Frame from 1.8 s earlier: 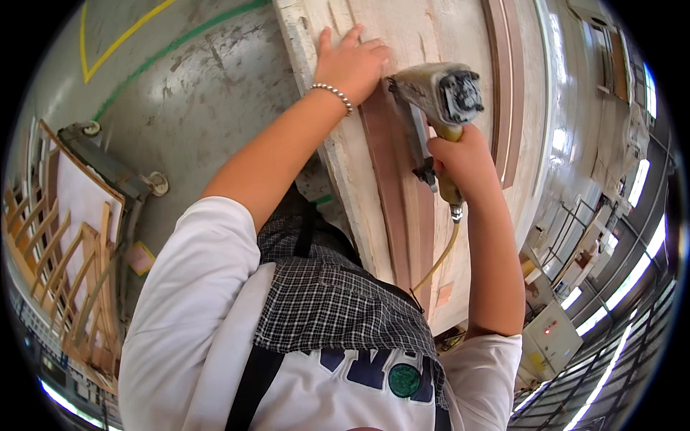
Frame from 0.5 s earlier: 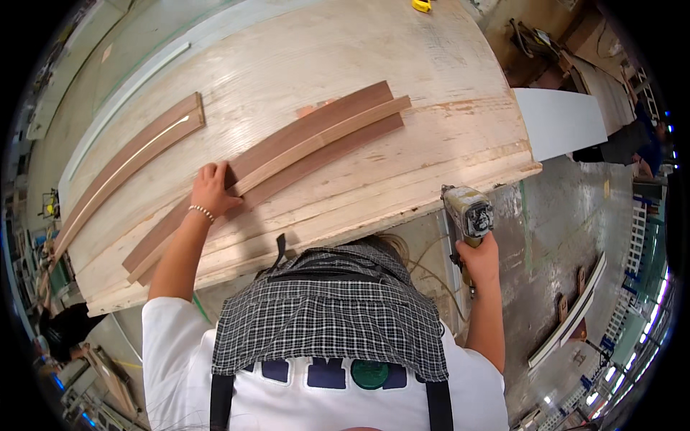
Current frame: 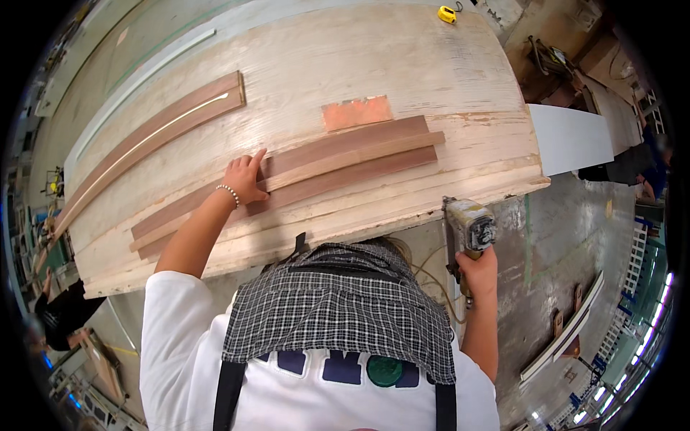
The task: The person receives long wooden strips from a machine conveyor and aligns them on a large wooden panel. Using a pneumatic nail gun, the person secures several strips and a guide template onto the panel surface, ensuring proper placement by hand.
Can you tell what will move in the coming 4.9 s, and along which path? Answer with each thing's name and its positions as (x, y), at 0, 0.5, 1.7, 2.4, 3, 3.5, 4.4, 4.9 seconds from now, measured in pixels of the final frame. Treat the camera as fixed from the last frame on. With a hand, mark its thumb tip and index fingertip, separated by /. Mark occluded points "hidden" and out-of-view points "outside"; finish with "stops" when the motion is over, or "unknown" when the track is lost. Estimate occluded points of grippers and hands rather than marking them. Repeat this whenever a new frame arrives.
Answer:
pneumatic nail gun: (469, 237) (474, 228) (497, 101) stops
short wooden board with white numbered back: (289, 175) (285, 192) (291, 200) (277, 206) (267, 189) (267, 185) (278, 192) (305, 222)
left hand: (264, 197)/(263, 150) (265, 201)/(260, 168) (293, 202)/(272, 195) (224, 212)/(220, 225) (212, 223)/(222, 211) (217, 221)/(227, 204) (242, 183)/(234, 180) (236, 210)/(233, 193)
right hand: (458, 254)/(467, 245) (467, 246)/(475, 238) (387, 170)/(375, 137) (398, 179)/(391, 166) (402, 183)/(383, 171) (403, 178)/(372, 139) (400, 179)/(375, 155) (365, 173)/(366, 163)

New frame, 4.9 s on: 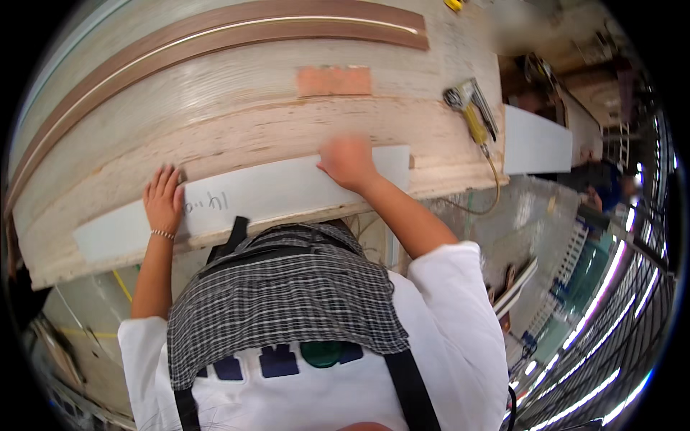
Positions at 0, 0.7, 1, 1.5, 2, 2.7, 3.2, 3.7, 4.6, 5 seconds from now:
pneumatic nail gun: (472, 109) (472, 109) (472, 109) (470, 108) (478, 117) (511, 170) (491, 208) (465, 263) (388, 132) (227, 95)
small orange notched template: (334, 81) (334, 81) (334, 81) (334, 81) (341, 82) (379, 74) (267, 183) (267, 183) (190, 195) (156, 168)
long reddish-brown board: (151, 52) (151, 52) (151, 52) (151, 52) (151, 52) (151, 52) (130, 82) (129, 112) (44, 192) (44, 192)
left hand: (180, 189)/(177, 170) (177, 183)/(174, 177) (180, 178)/(175, 160) (279, 186)/(279, 158) (306, 84)/(286, 73) (345, 93)/(339, 82) (214, 34)/(195, 35) (178, 74)/(165, 82) (182, 208)/(183, 186) (146, 176)/(147, 161)
right hand: (321, 166)/(324, 155) (315, 161)/(320, 159) (323, 156)/(326, 144) (472, 135)/(479, 123) (479, 140)/(486, 132) (493, 180)/(501, 172) (462, 223)/(475, 209) (457, 280)/(472, 266) (385, 176)/(391, 164) (233, 129)/(238, 117)

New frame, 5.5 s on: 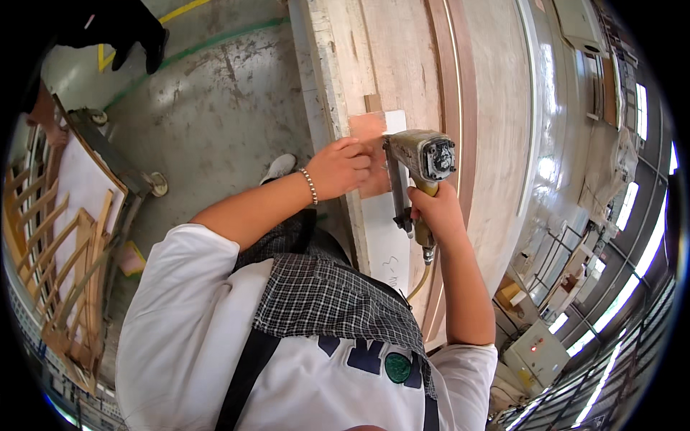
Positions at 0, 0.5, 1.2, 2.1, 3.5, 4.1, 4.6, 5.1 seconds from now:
pneumatic nail gun: (420, 172) (408, 165) (407, 221) (417, 331) (411, 379) (411, 380) (416, 386) (428, 380)
small orange notched template: (371, 154) (371, 153) (368, 193) (376, 271) (382, 337) (381, 346) (380, 345) (384, 352)
left hand: (361, 182)/(362, 174) (361, 179)/(363, 174) (357, 217)/(360, 214) (366, 289)/(368, 287) (373, 351)/(375, 349) (373, 360)/(377, 358) (370, 360)/(373, 359) (375, 353)/(384, 353)
right hand: (410, 189)/(414, 186) (407, 188)/(410, 187) (397, 233)/(401, 232) (397, 303)/(400, 294) (394, 360)/(395, 358) (390, 370)/(394, 360) (388, 371)/(392, 362) (411, 370)/(422, 363)

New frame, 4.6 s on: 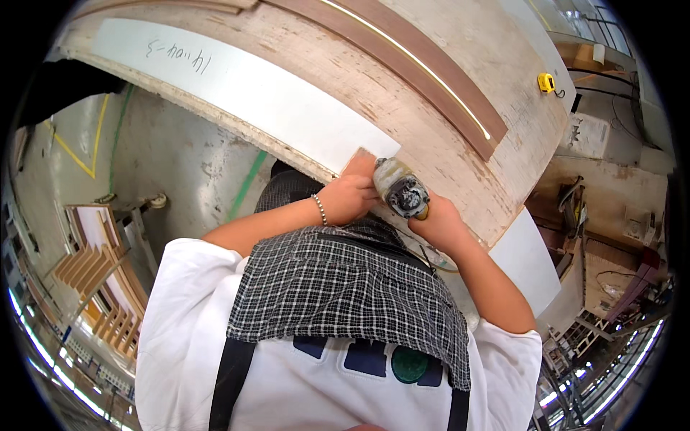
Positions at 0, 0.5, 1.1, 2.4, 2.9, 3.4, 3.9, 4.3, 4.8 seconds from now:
pneumatic nail gun: (402, 192) (504, 194) (518, 258) (544, 276) stops
short wooden board with white numbered back: (248, 86) (248, 86) (248, 86) (221, 99) (213, 88) (215, 85) (205, 87) (217, 88) (220, 112)
small orange notched template: (367, 172) (382, 181) (384, 157) outside outside stops
left hand: (367, 212)/(372, 207) (364, 191)/(380, 182) (367, 152)/(363, 139) outside (299, 134)/(307, 113) (309, 130)/(312, 115) (164, 55)/(152, 40) (145, 63)/(131, 54) (103, 68)/(96, 82)
right hand: (410, 219)/(413, 195) (487, 208)/(504, 186) (478, 247)/(505, 240) (366, 204)/(396, 189) (389, 205)/(414, 200) (399, 203)/(411, 202) (396, 210)/(408, 206) (391, 210)/(408, 208) (409, 212)/(422, 223)

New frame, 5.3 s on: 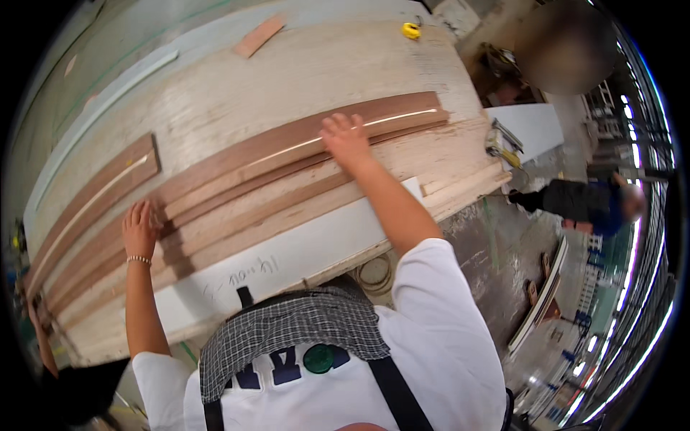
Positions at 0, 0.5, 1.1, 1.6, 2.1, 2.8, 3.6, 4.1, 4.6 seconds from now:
short wooden board with white numbered back: (275, 264) (275, 264) (275, 264) (275, 264) (275, 264) (281, 276) (275, 277) (301, 247) (278, 227)
long narrow wooden strip: (230, 183) (237, 168) (175, 219) (156, 217) (173, 211) (230, 170) stops
left hand: (152, 226)/(144, 206) (160, 228)/(156, 211) (156, 238)/(151, 222) unknown
right hand: (329, 143)/(325, 132) (330, 143)/(326, 134) (314, 144)/(304, 132) (328, 138)/(335, 113) (320, 141)/(326, 116) (388, 219)/(398, 204) (430, 202)/(433, 211) (471, 179)/(471, 187) (419, 178)/(430, 171)

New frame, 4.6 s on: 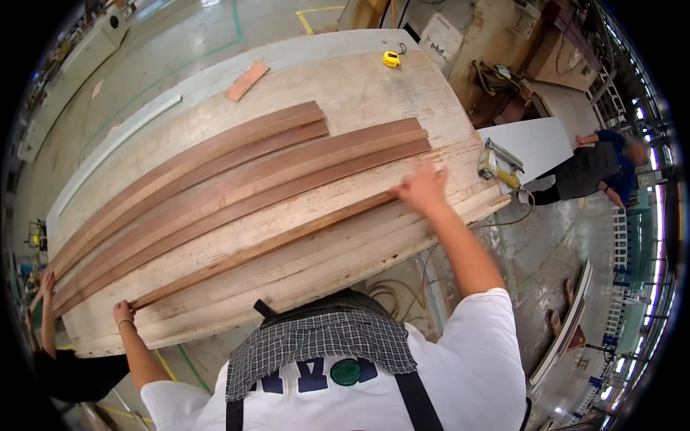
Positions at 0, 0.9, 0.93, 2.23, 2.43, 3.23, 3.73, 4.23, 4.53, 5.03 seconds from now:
short wooden board with white numbered back: (264, 248) (411, 173) (418, 168) (570, 157) (567, 151) hidden hidden hidden hidden hidden
long narrow wooden strip: (162, 180) (162, 180) (162, 180) (162, 180) (162, 180) (231, 147) (275, 133) (282, 131) stops
left hand: (124, 299)/(127, 301) (211, 231)/(200, 234) (226, 223)/(215, 228) (461, 176)/(458, 174) (382, 176)/(373, 173) (268, 153)/(261, 131) (272, 152)/(273, 128) (269, 150)/(271, 135) stops
right hand: (391, 191)/(406, 184) (479, 140)/(472, 133) (484, 137)/(477, 132) (560, 183)/(556, 182) (552, 159)/(553, 159) (396, 123)/(393, 99) (413, 128)/(419, 116) (405, 129)/(409, 116) stops

